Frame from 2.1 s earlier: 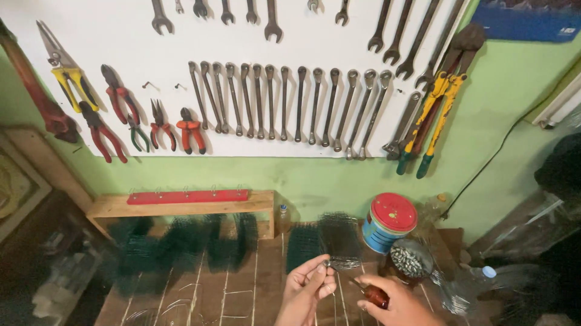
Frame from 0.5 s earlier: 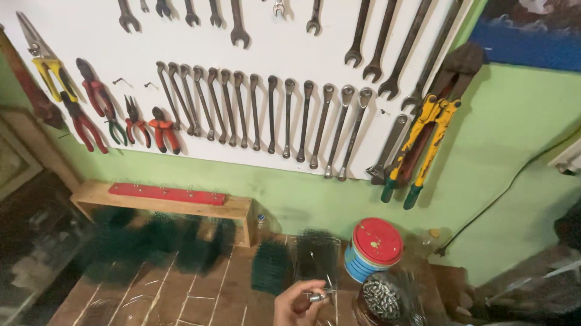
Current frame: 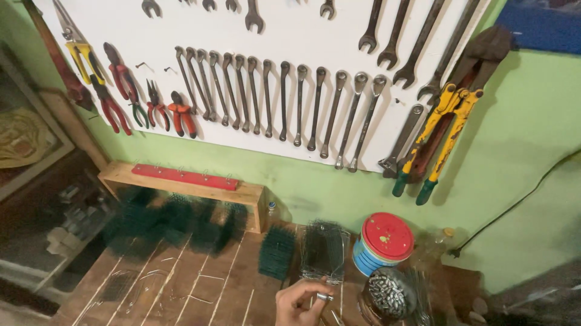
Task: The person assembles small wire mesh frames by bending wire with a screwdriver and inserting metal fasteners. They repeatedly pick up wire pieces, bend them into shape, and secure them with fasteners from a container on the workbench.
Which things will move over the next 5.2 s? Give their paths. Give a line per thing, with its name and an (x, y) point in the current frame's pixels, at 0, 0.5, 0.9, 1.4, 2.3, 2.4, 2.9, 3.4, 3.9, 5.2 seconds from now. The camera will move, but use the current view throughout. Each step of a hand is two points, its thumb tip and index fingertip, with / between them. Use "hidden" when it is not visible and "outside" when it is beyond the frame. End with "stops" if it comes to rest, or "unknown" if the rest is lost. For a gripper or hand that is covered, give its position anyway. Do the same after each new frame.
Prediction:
short bent wire frame with metal weight: (332, 302) (333, 295) (367, 272) (410, 274) (415, 283) (395, 280) (359, 285) (352, 284) (355, 286) (366, 269)
left hand: (326, 292)/(327, 289) (326, 288)/(318, 278) (332, 300)/(330, 285) (351, 324)/(346, 318) outside/(356, 317) (354, 324)/(350, 299) (349, 315)/(339, 294) (343, 310)/(335, 299) (340, 313)/(337, 286) (339, 302)/(339, 291)

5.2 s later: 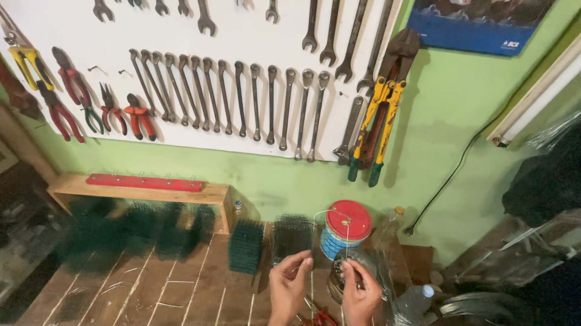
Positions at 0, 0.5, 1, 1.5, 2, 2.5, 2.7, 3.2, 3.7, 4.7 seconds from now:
short bent wire frame with metal weight: (331, 232) (333, 233) (330, 234) (331, 235) (335, 236) (332, 236) (319, 234) (305, 238) (305, 239) (311, 273)
left hand: (309, 261)/(309, 253) (309, 260)/(309, 252) (310, 264)/(310, 256) (309, 263)/(311, 255) (316, 268)/(317, 258) (313, 265)/(314, 258) (302, 261)/(302, 253) (308, 269)/(302, 266) (307, 273)/(299, 250) (304, 264)/(282, 241)
right hand: (347, 267)/(349, 260) (343, 264)/(342, 262) (346, 266)/(346, 262) (345, 267)/(346, 268) (353, 266)/(354, 268) (353, 265)/(353, 264) (362, 264)/(351, 254) (355, 269)/(359, 259) (357, 266)/(365, 252) (344, 273)/(347, 257)

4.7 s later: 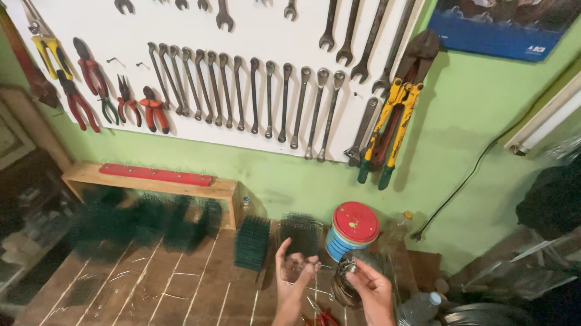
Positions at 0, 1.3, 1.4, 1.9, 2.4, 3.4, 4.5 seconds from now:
short bent wire frame with metal weight: (318, 274) (298, 258) (294, 257) (275, 263) (230, 250) (222, 293) (222, 292)
left hand: (311, 265)/(290, 241) (301, 266)/(279, 244) (294, 266)/(277, 248) (270, 265)/(268, 258) (214, 264)/(213, 248) (202, 315)/(207, 297) (206, 320)/(209, 305)
right hand: (350, 276)/(354, 260) (351, 269)/(355, 259) (346, 276)/(349, 266) (299, 286)/(296, 279) (246, 270)/(247, 260) (231, 308)/(237, 301) (227, 310)/(235, 298)

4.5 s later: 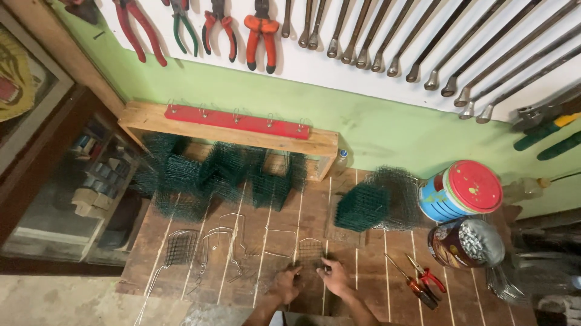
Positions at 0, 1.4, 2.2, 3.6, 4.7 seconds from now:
short bent wire frame with metal weight: (310, 252) hidden hidden hidden (322, 260)
left hand: (305, 284)/(301, 265) (333, 251)/(329, 218) (374, 258)/(371, 230) (434, 288)/(434, 259) (540, 294)/(537, 267)
right hand: (317, 269)/(321, 256) (372, 252)/(383, 232) (438, 268)/(450, 245) (489, 289)/(505, 269) (541, 281)/(546, 267)

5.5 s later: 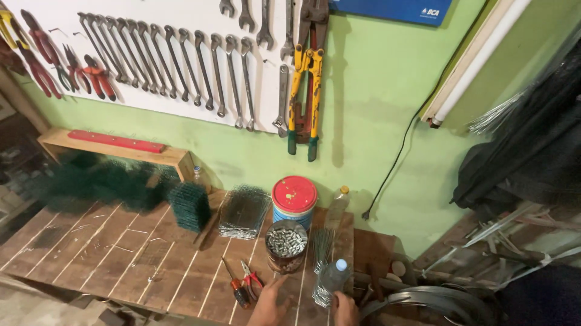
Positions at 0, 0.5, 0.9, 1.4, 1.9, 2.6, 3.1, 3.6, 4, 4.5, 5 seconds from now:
long U-shaped bent wire: hidden hidden hidden (323, 288) (316, 268) (283, 240) (222, 236) (208, 232) (223, 219) (217, 211) (179, 201)
left hand: (290, 301)/(286, 274) (299, 295)/(293, 272) (312, 304)/(307, 281) (313, 295)/(306, 279) (304, 263)/(302, 255) (262, 251)/(263, 240) (196, 251)/(198, 236) (185, 244)/(186, 231) (201, 230)/(204, 230) (194, 225)/(197, 209) (156, 206)/(162, 200)
right hand: (335, 297)/(335, 291) (330, 290)/(332, 287) (334, 294)/(335, 291) (328, 289)/(328, 288) (324, 278)/(328, 275) (298, 258)/(302, 242) (236, 256)/(243, 241) (224, 249)/(231, 233) (234, 235)/(237, 220) (230, 227)/(234, 213) (196, 213)/(201, 202)

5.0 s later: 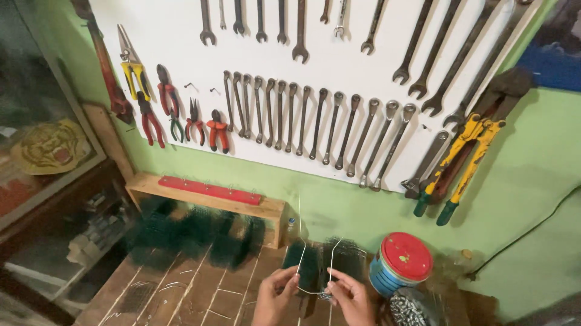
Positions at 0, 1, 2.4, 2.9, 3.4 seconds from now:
long U-shaped bent wire: (314, 270) (262, 247) (264, 253) (270, 250) (276, 245)
small wire mesh panel: hidden hidden (328, 249) (316, 220) (330, 243)
left hand: (297, 278)/(299, 270) (245, 264)/(248, 254) (247, 267)/(249, 260) (251, 265)/(255, 256) (257, 256)/(262, 247)
right hand: (332, 284)/(330, 269) (299, 271)/(308, 227) (317, 250)/(327, 235) (325, 228)/(326, 220) (336, 268)/(338, 263)

